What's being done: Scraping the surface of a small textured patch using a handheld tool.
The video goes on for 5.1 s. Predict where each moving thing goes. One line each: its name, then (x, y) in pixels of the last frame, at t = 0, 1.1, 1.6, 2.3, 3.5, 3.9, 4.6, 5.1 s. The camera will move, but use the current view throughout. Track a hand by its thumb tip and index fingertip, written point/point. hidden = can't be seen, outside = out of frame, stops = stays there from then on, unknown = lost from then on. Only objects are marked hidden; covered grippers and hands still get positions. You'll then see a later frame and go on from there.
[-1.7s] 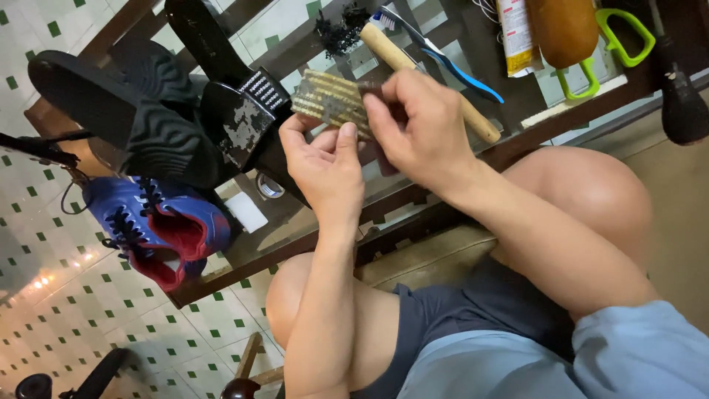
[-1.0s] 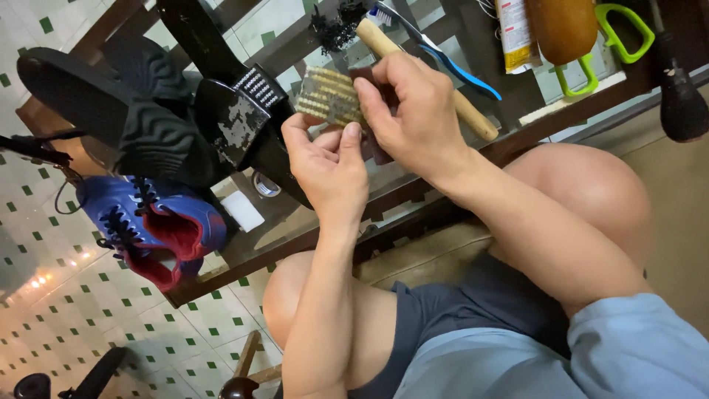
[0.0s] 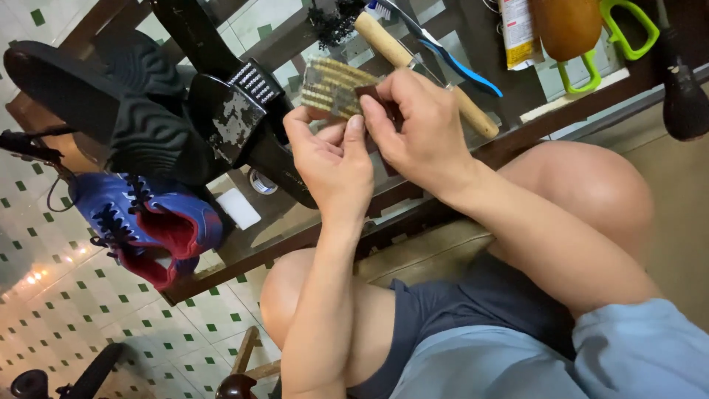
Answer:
folded brown sandpaper: (379, 106) (372, 102) (371, 109) (378, 113) (393, 119) (376, 102) (378, 101) (409, 97)
left hand: (356, 123)/(324, 106) (350, 129)/(319, 109) (345, 126)/(313, 107) (350, 125)/(313, 102) (346, 124)/(307, 100) (361, 132)/(323, 103) (363, 135)/(325, 99) (332, 124)/(290, 95)
right hand: (370, 105)/(381, 103) (362, 95)/(371, 97) (362, 101)/(366, 99) (371, 111)/(376, 109) (387, 89)/(391, 98) (370, 78)/(378, 89) (366, 84)/(377, 89) (407, 65)/(405, 70)

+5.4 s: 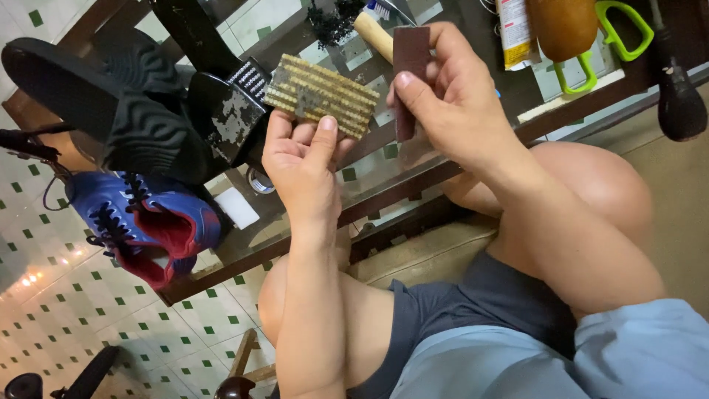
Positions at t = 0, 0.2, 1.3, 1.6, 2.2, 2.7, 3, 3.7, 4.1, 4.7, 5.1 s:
gold striped textured patch: (321, 95) (317, 97) (328, 95) (329, 95) (336, 96) (335, 98) (339, 96) (337, 97) (334, 98) stops
folded brown sandpaper: (408, 80) (399, 89) (376, 111) (376, 115) (372, 95) (381, 106) (381, 104) (397, 114) (385, 111) (371, 105) (371, 97)
left hand: (325, 121)/(310, 99) (320, 119)/(305, 99) (352, 125)/(325, 100) (351, 127)/(316, 99) (356, 130)/(319, 99) (352, 129)/(313, 99) (355, 131)/(320, 102) (346, 127)/(308, 100) stops
right hand: (402, 80)/(400, 52) (394, 99)/(385, 91) (372, 104)/(387, 113) (372, 103)/(389, 114) (371, 85)/(384, 92) (380, 92)/(402, 108) (377, 88)/(395, 102) (396, 100)/(411, 117) (382, 87)/(391, 99) (370, 101)/(384, 107) (371, 93)/(383, 101)

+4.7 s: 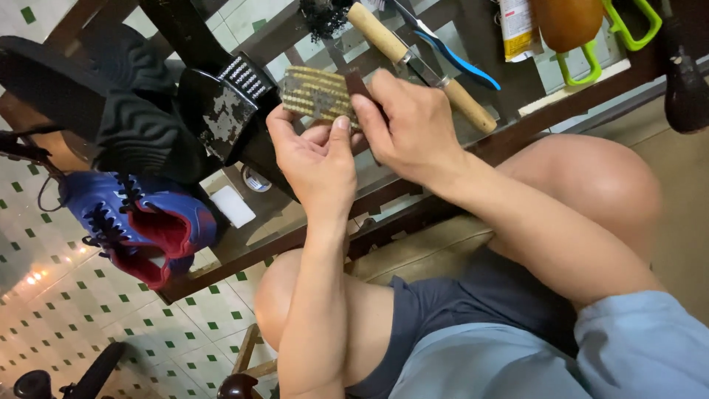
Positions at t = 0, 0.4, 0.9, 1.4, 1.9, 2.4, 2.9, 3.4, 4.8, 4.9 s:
gold striped textured patch: (319, 95) (320, 95) (316, 98) (332, 99) (331, 98) (338, 100) (331, 102) (334, 100) stops
folded brown sandpaper: (362, 104) (362, 96) (381, 112) (383, 111) (384, 107) (380, 112) (382, 118) (372, 108) (370, 98) (371, 97)
left hand: (341, 122)/(303, 100) (343, 124)/(304, 102) (325, 121)/(288, 103) (342, 129)/(313, 94) (328, 121)/(334, 121) (344, 124)/(351, 129) (341, 119)/(348, 115) (358, 130)/(364, 136) (355, 127)/(359, 130) (360, 133)/(365, 133)
right hand: (361, 100)/(376, 106) (362, 92)/(375, 100) (382, 106)/(397, 115) (376, 98)/(383, 109) (382, 95)/(391, 104) (377, 97)/(394, 111) (377, 99)/(392, 127) (373, 114)/(386, 124) (371, 100)/(385, 113) (368, 78)/(382, 88)

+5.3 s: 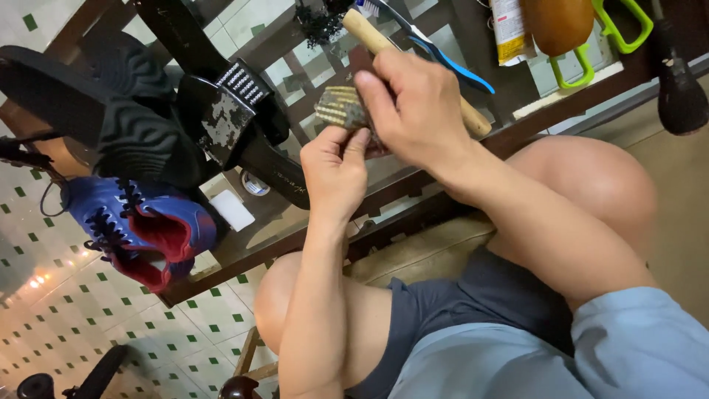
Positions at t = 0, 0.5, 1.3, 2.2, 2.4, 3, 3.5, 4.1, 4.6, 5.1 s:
gold striped textured patch: (341, 109) (343, 102) (346, 105) (353, 97) (349, 105) (354, 106) (358, 93) (363, 98) (366, 108) (366, 108)
folded brown sandpaper: (369, 86) (394, 82) (378, 112) (371, 112) (368, 96) (375, 108) (377, 114) (379, 94) (378, 81) (379, 96)
left hand: (362, 136)/(368, 133) (341, 126)/(349, 114) (341, 125)/(345, 109) (352, 128)/(357, 121) (352, 130)/(358, 120) (355, 131)/(359, 109) (353, 127)/(352, 106) (365, 132)/(371, 103) (361, 133)/(363, 113) (358, 129)/(364, 104)
right hand: (365, 80)/(381, 88) (396, 66)/(392, 78) (375, 111)/(391, 120) (373, 118)/(385, 125) (369, 101)/(381, 107) (375, 114)/(375, 108) (372, 117)/(378, 118) (368, 89)/(381, 97) (372, 84)/(377, 88) (378, 100)/(393, 112)

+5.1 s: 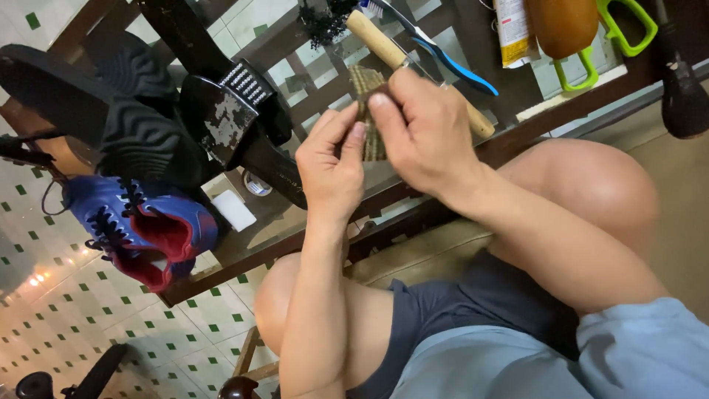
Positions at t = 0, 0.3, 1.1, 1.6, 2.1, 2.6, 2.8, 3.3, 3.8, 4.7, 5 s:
gold striped textured patch: (367, 109) (370, 121) (366, 104) (367, 110) (398, 104) (388, 99) (385, 103) (374, 121) (366, 120) (370, 130) (371, 137)
folded brown sandpaper: (381, 98) (372, 79) (377, 76) (375, 70) (411, 95) (404, 81) (402, 90) (431, 95) (407, 121) (390, 108) (386, 117)
left hand: (359, 130)/(365, 105) (364, 135)/(369, 110) (372, 137)/(379, 115) (368, 134)/(375, 111) (387, 125)/(393, 105) (386, 134)/(397, 108) (379, 124)/(385, 103) (354, 138)/(364, 116) (365, 134)/(365, 124) (367, 135)/(371, 119) (364, 130)/(368, 114)
right hand: (380, 101)/(395, 114) (372, 80)/(369, 82) (375, 76)/(375, 73) (376, 72)/(377, 75) (407, 88)/(411, 99) (401, 79)/(410, 95) (396, 95)/(397, 98) (426, 57)/(423, 69) (394, 91)/(395, 111) (378, 102)/(385, 105) (376, 112)/(391, 118)

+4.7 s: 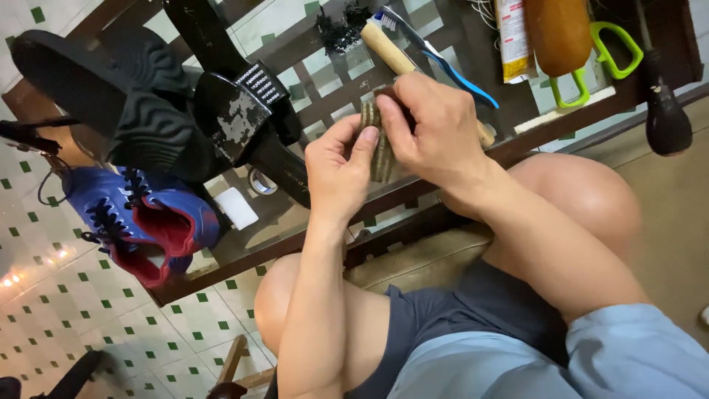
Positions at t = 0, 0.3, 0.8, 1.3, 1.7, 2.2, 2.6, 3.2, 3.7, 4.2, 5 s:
gold striped textured patch: (376, 131) (375, 138) (375, 132) (379, 135) (379, 136) (380, 140) (381, 140) (374, 128) (366, 119) (365, 105) (364, 104)
folded brown sandpaper: (397, 109) (393, 117) (389, 99) (388, 87) (385, 87) (392, 82) (389, 80) (405, 99) (387, 134) (383, 114) (381, 104)
left hand: (372, 135)/(377, 120) (369, 130)/(374, 116) (370, 131)/(372, 108) (371, 135)/(376, 116) (369, 133)/(376, 118) (369, 135)/(375, 124) (370, 134)/(374, 118) (357, 127)/(360, 102) (350, 113)/(355, 103) (362, 124)/(367, 110) (366, 123)/(371, 108)
right hand: (386, 102)/(393, 105) (383, 112)/(397, 119) (383, 101)/(394, 108) (382, 84)/(387, 82) (380, 88)/(387, 91) (384, 83)/(388, 85) (381, 78)/(387, 79) (400, 85)/(406, 95) (374, 114)/(391, 130) (377, 106)/(392, 115) (378, 98)/(388, 103)

